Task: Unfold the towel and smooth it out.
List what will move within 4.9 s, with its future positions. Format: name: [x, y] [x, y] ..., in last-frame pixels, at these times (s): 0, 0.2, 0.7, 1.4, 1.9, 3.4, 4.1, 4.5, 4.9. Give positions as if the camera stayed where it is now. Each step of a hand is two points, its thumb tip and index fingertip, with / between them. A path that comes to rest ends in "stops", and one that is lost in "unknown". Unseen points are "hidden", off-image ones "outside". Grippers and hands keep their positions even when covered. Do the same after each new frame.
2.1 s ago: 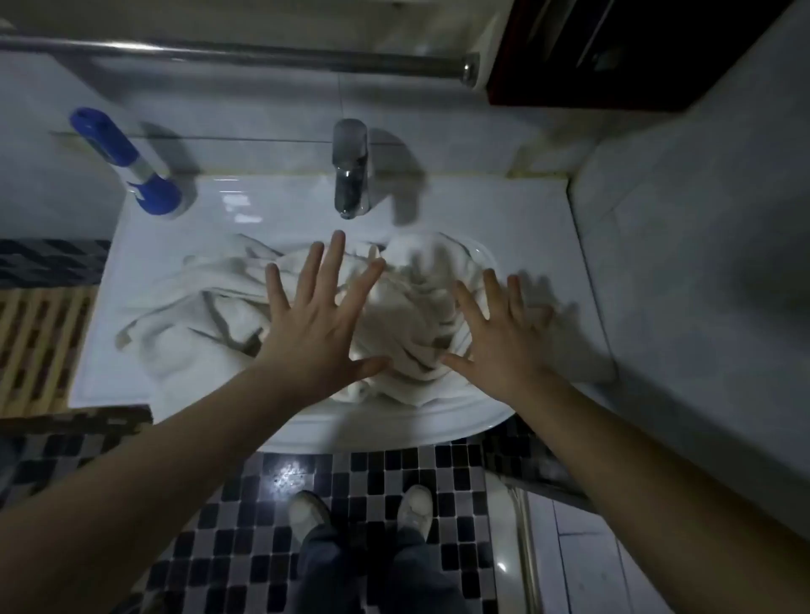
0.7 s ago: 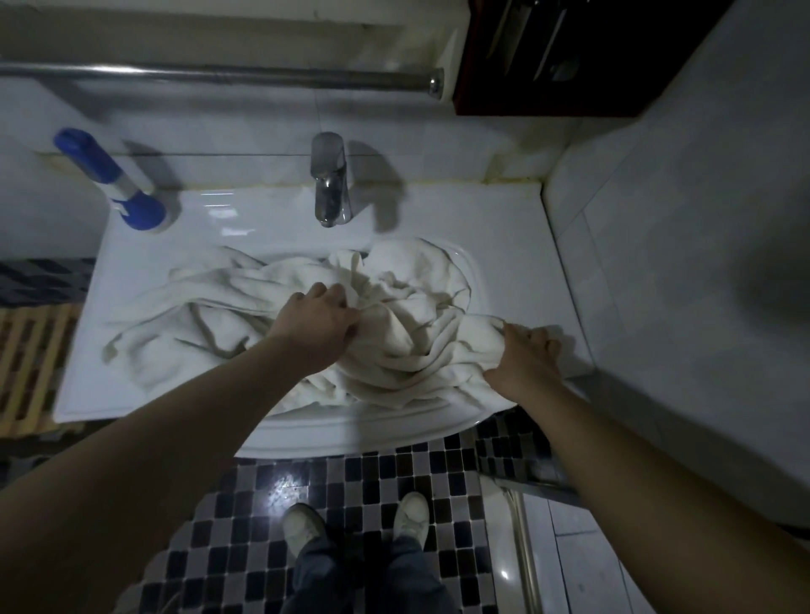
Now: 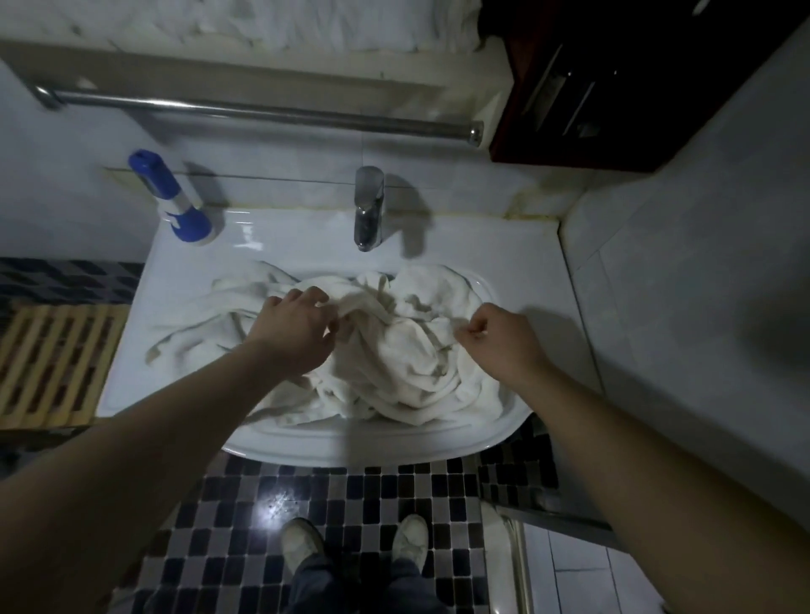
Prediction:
white terry towel: [386, 352] [366, 348] [310, 345] [282, 340] [289, 335] [326, 342] [317, 318] [314, 327] [305, 298]
left hand: [335, 330]/[333, 321] [282, 324]/[290, 317] [186, 336]/[201, 303] [156, 270]/[163, 276] [227, 239]/[218, 187] [308, 390]/[293, 383] [338, 218]/[349, 224] [306, 187]/[337, 167] [228, 117]/[306, 154]
right hand: [456, 331]/[473, 336] [449, 311]/[428, 297] [371, 314]/[363, 285] [350, 281]/[342, 274] [336, 252]/[324, 242] [360, 283]/[350, 280] [368, 186]/[359, 170] [330, 221]/[345, 198] [398, 150]/[388, 144]

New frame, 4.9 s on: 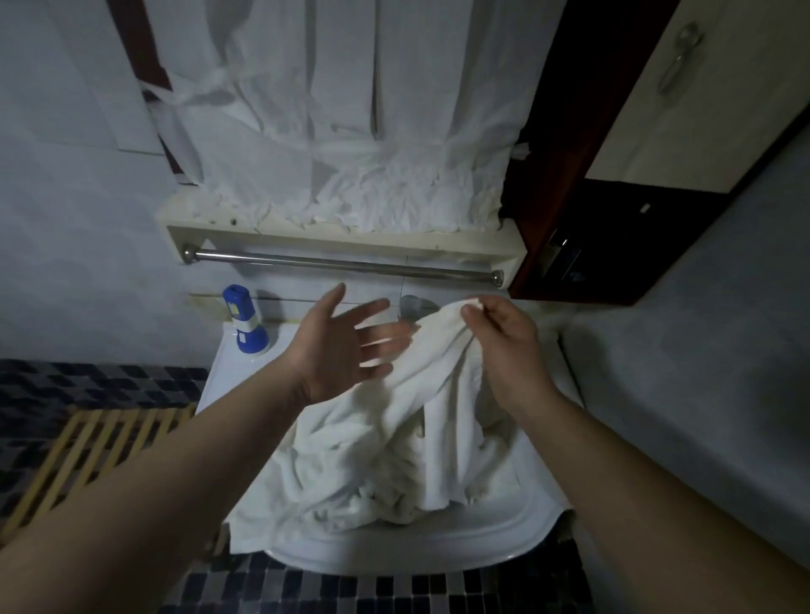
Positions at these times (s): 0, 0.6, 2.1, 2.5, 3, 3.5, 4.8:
white terry towel: [411, 418] [451, 349] [492, 291] [474, 356] [466, 393] [461, 410] [443, 421]
left hand: [349, 286]/[391, 304] [433, 311]/[464, 281] [451, 183]/[437, 180] [400, 284]/[409, 269] [436, 314]/[445, 299] [419, 361]/[438, 343] [375, 410]/[387, 398]
right hand: [466, 309]/[462, 307] [531, 143]/[522, 136] outside [594, 81]/[585, 71] [508, 195]/[498, 185] [504, 266]/[499, 259] [513, 361]/[511, 357]

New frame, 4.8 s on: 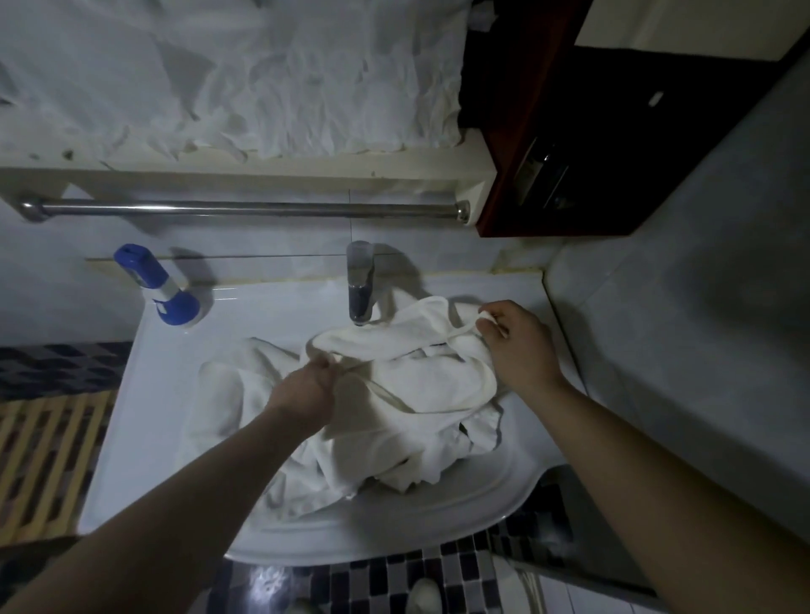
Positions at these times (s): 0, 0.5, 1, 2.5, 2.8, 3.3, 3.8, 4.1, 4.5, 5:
white terry towel: [405, 392] [406, 391] [397, 397] [384, 401] [391, 402] [387, 393] [382, 362] [376, 368] [382, 352] [389, 394]
left hand: [327, 384]/[342, 367] [348, 408]/[344, 385] [290, 466]/[309, 447] [253, 365]/[233, 376] [248, 347]/[242, 347] [225, 335]/[222, 346] [154, 253]/[154, 265] [167, 255]/[188, 261] [191, 218]/[201, 232] [344, 240]/[353, 241]
right hand: [485, 318]/[483, 312] [478, 329]/[475, 331] [469, 319]/[467, 317] [473, 275]/[474, 274] [497, 233]/[495, 231] [531, 180]/[529, 179] [587, 101]/[581, 108] [569, 179]/[557, 195] [514, 122]/[545, 105] [356, 201]/[351, 186]

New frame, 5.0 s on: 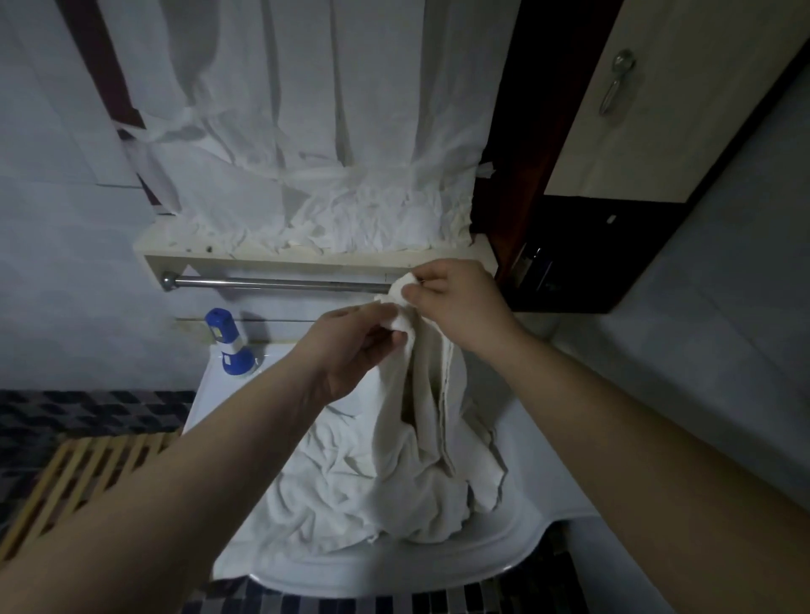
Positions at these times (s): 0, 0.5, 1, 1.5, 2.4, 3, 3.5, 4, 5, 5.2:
white terry towel: [420, 418] [422, 428] [420, 439] [448, 390] [423, 339] [409, 321] [404, 318] [383, 250] [420, 266] [414, 325]
left hand: [394, 309]/[399, 310] [384, 306]/[390, 302] [372, 354]/[390, 320] [403, 330]/[392, 325] [338, 247]/[313, 232] [353, 198]/[340, 201] [338, 255]/[303, 251] [287, 49]/[278, 48] [258, 76]/[263, 75] [253, 171]/[270, 181]
right hand: [405, 286]/[401, 277] [387, 327]/[383, 294] [406, 314]/[394, 304] [504, 203]/[491, 179] [551, 151]/[547, 134] [563, 130]/[558, 114] [550, 105]/[546, 85] outside outside [536, 105]/[527, 90]

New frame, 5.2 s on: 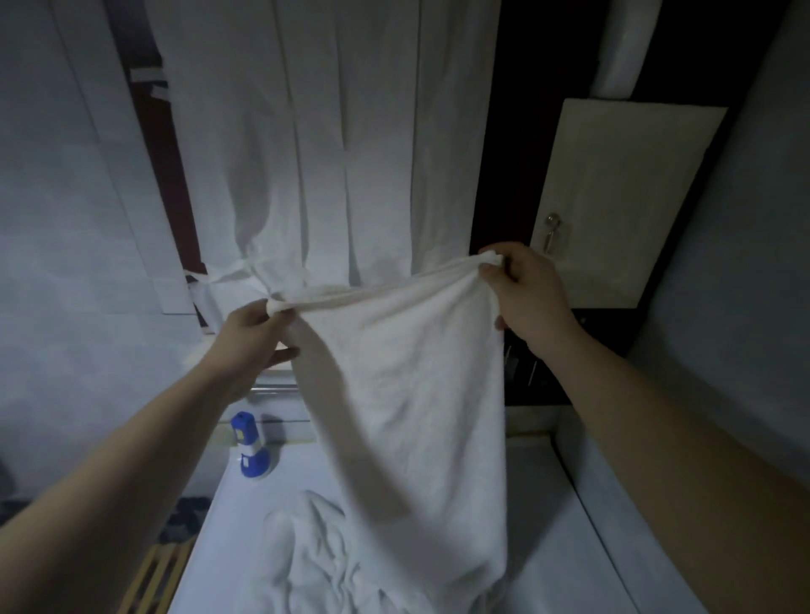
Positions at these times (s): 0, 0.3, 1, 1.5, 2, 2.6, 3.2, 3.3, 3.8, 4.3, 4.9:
white terry towel: [411, 424] [412, 480] [407, 546] [408, 557] [406, 553] [415, 545] [421, 548] [421, 548] [406, 542] [401, 529] [389, 468]
left hand: [289, 309]/[300, 315] [305, 386]/[312, 399] [306, 555]/[311, 523] [340, 613]/[331, 533] [387, 599]/[396, 586] [402, 597]/[394, 574] [389, 548]/[386, 531] [391, 548]/[385, 525] [351, 544]/[327, 537] [310, 496]/[310, 508] [302, 386]/[287, 407]
right hand: [489, 258]/[482, 248] [459, 349]/[452, 342] [439, 491]/[431, 484] [444, 535]/[438, 533] [448, 543]/[442, 538] [446, 546]/[434, 531] [443, 525]/[437, 514] [443, 514]/[438, 504] [441, 479]/[438, 474] [452, 453]/[449, 450] [470, 347]/[466, 340]

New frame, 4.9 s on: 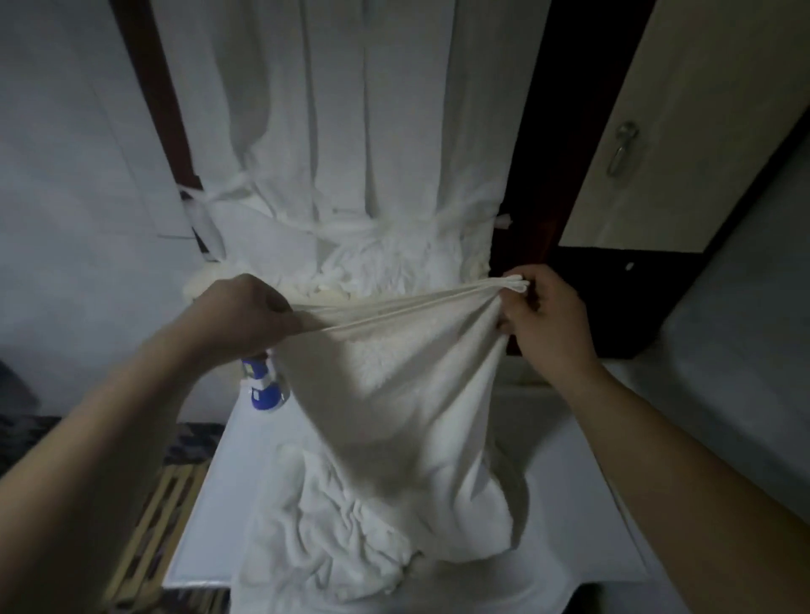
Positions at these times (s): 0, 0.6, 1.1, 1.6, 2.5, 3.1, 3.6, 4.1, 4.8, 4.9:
white terry towel: [405, 411] [431, 318] [422, 265] [439, 195] [410, 357] [436, 464] outside outside outside outside
left hand: [308, 316]/[292, 339] [304, 135]/[294, 137] outside outside [220, 109]/[225, 116] [217, 223]/[225, 219] [9, 476]/[61, 452] outside [297, 563]/[286, 576] [306, 547]/[288, 570]
right hand: [507, 283]/[503, 274] [577, 128]/[580, 108] outside outside [612, 118]/[608, 108] [662, 243]/[666, 237] [739, 473]/[783, 513] [579, 593]/[573, 610] [496, 570]/[492, 563] [492, 558]/[487, 553]

